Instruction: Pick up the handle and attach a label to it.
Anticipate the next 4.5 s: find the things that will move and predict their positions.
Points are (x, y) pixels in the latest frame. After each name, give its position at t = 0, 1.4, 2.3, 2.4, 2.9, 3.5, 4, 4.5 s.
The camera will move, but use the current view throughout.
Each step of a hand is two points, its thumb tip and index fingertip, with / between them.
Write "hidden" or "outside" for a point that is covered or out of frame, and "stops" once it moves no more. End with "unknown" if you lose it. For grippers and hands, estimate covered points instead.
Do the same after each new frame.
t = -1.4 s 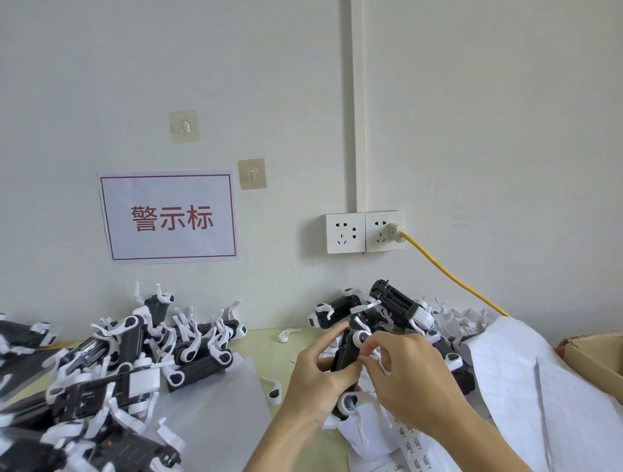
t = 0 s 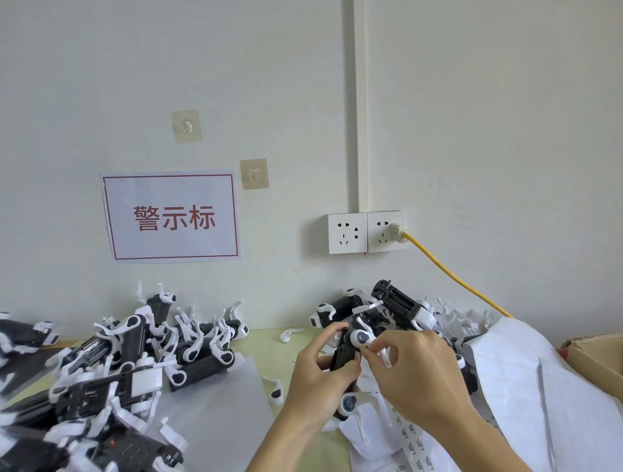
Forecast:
black handle with white legs: (347, 368) (341, 362) (366, 346) (376, 336) (339, 331) (338, 333) (336, 328) (343, 323)
left hand: (355, 368)/(360, 328) (341, 353)/(347, 317) (348, 348)/(355, 339) (363, 346)/(360, 347) (304, 320)/(309, 340) (298, 318)/(315, 324) (307, 319)/(325, 333) (305, 319)/(326, 326)
right hand: (359, 351)/(362, 359) (384, 324)/(371, 328) (390, 313)/(370, 309) (402, 305)/(384, 302) (369, 323)/(373, 316) (366, 330)/(368, 306) (349, 346)/(360, 307) (372, 331)/(376, 311)

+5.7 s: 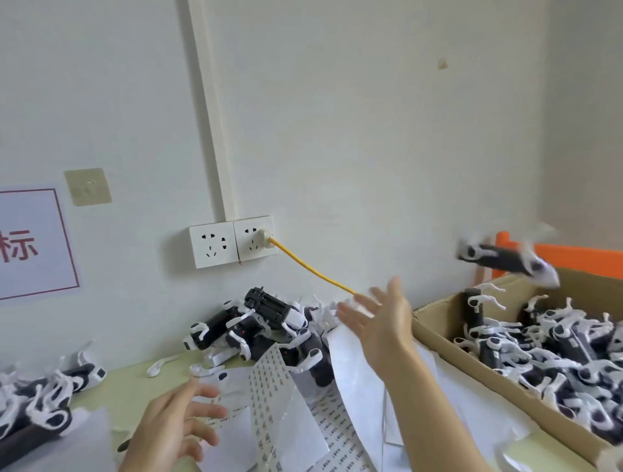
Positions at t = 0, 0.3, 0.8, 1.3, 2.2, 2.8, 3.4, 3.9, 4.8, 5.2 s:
black handle with white legs: (27, 438) (27, 438) (15, 444) (44, 413) (161, 405) (126, 412) (33, 452) stops
sheet of small printed labels: (284, 414) (284, 414) (284, 414) (284, 414) (284, 414) (288, 414) (258, 362) (244, 365) (256, 362) (257, 361)
left hand: (198, 381)/(215, 401) (187, 372)/(192, 367) outside/(63, 391) (67, 382)/(31, 375) (163, 410)/(162, 414) (191, 354)/(189, 343) (227, 353)/(231, 373) (216, 358)/(224, 361) (225, 368)/(234, 373) (226, 372)/(235, 381)
right hand: (387, 281)/(364, 291) (287, 330)/(269, 335) (264, 337)/(246, 353) (268, 335)/(250, 350) (292, 345)/(284, 349) (278, 396)/(273, 361) (254, 338)/(258, 312) (226, 362)/(233, 374) (239, 368)/(251, 387) (243, 370)/(253, 388)

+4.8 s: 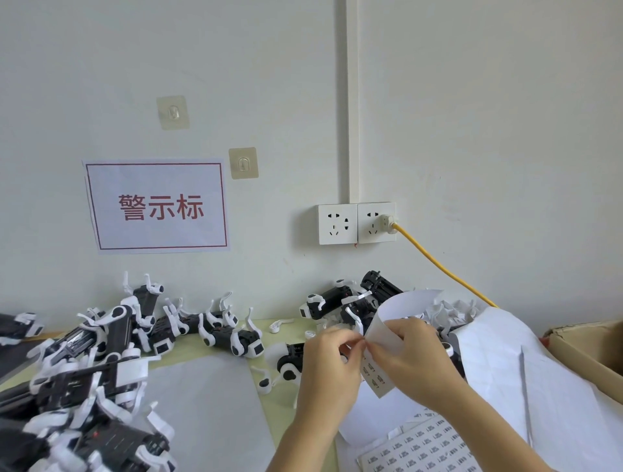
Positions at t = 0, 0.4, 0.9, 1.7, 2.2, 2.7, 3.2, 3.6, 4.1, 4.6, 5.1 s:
black handle with white legs: (292, 361) (292, 361) (292, 361) (292, 361) (292, 361) (292, 361) (292, 361) (325, 352) (310, 325) (343, 348) (350, 346)
sheet of small printed labels: (386, 341) (388, 340) (387, 345) (390, 344) (424, 371) (427, 420) stops
left hand: (360, 339)/(369, 346) (360, 343)/(370, 353) (366, 341)/(372, 341) (352, 333)/(361, 340) (332, 326)/(339, 331) (322, 329)/(329, 336) (316, 324)/(333, 319) (312, 369)/(320, 326) (323, 326)/(307, 324) (356, 355)/(341, 321) (365, 351)/(352, 320)
right hand: (373, 342)/(391, 362) (375, 345)/(392, 364) (376, 343)/(384, 360) (395, 345)/(394, 348) (432, 324)/(420, 302) (355, 363)/(318, 340) (364, 341)/(335, 318) (362, 341)/(362, 341) (363, 340)/(361, 345) (362, 337)/(363, 346) (357, 345)/(362, 357)

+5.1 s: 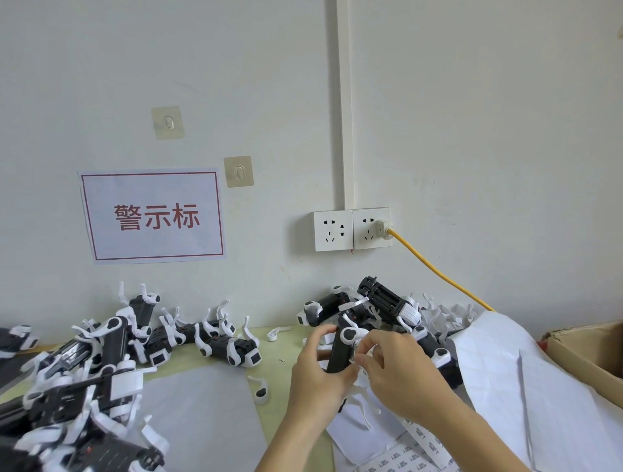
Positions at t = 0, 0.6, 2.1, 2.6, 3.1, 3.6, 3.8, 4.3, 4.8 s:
left hand: (361, 359)/(347, 327) (370, 357)/(353, 322) (364, 350)/(354, 321) (362, 350)/(352, 323) (363, 351)/(354, 325) (359, 352)/(355, 324) (357, 351)/(352, 322) (354, 345)/(345, 320) (343, 330)/(338, 317)
right hand: (354, 353)/(358, 365) (360, 345)/(361, 355) (362, 340)/(357, 347) (359, 341)/(355, 343) (358, 340)/(354, 342) (360, 337)/(358, 341) (368, 345)/(365, 355) (356, 349)/(342, 343) (364, 326)/(357, 302)

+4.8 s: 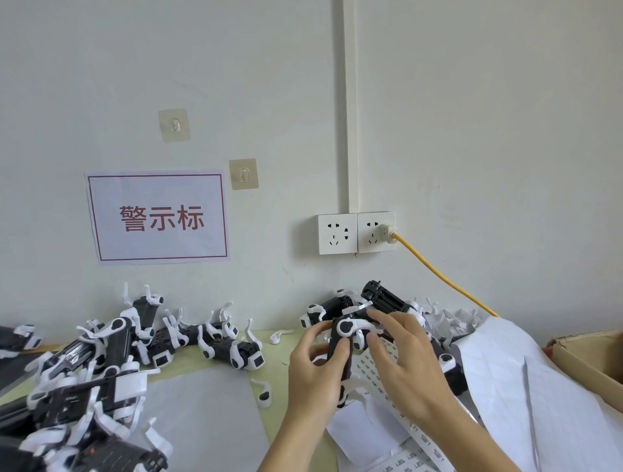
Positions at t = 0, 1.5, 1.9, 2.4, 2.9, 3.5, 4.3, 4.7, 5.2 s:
black handle with white legs: (342, 354) (337, 329) (349, 337) (356, 344) (543, 257) hidden hidden hidden hidden
black handle with white legs: (232, 351) (232, 351) (232, 351) (232, 351) (232, 351) (239, 351) (246, 339) (299, 305) (313, 375)
left hand: (348, 335)/(343, 322) (310, 319)/(315, 329) (324, 322)/(325, 325) (314, 334)/(334, 335) (321, 347)/(340, 360) (254, 355)/(264, 323) (243, 335)/(264, 320) (309, 300)/(290, 301) (302, 374)/(300, 358)
right hand: (369, 331)/(362, 306) (376, 321)/(371, 316) (375, 319)/(366, 317) (371, 333)/(370, 335) (599, 290)/(548, 281) (460, 302)/(439, 290) (422, 315)/(409, 299) (417, 320)/(401, 307) (404, 325)/(386, 317)

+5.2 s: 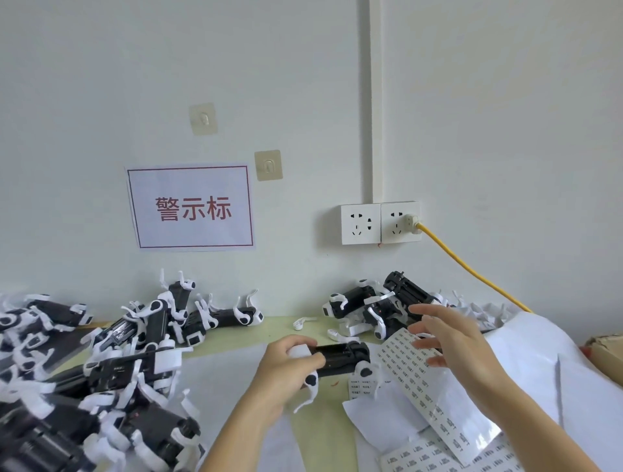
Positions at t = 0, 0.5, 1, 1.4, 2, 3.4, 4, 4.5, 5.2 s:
black handle with white legs: (333, 360) (324, 368) (324, 368) (324, 368) (322, 349) (304, 357) stops
sheet of small printed labels: (436, 396) (436, 396) (436, 396) (436, 396) (423, 379) (391, 341) (402, 351) stops
small white plastic leg with black spot: (279, 369) (271, 361) (303, 344) (360, 303) hidden hidden hidden hidden hidden
left hand: (322, 359)/(321, 344) (292, 353)/(290, 357) (306, 339)/(304, 337) (373, 306)/(369, 305) (351, 352)/(330, 345) (376, 320)/(367, 314) (383, 326)/(388, 330) (386, 334)/(388, 341) (381, 341)/(390, 347)
right hand: (426, 316)/(407, 308) (426, 316)/(407, 308) (427, 316)/(407, 307) (444, 330)/(424, 316) (436, 368)/(412, 326) (386, 338)/(381, 341) (391, 337)/(390, 347) (392, 346)/(398, 364) (395, 347)/(393, 363)

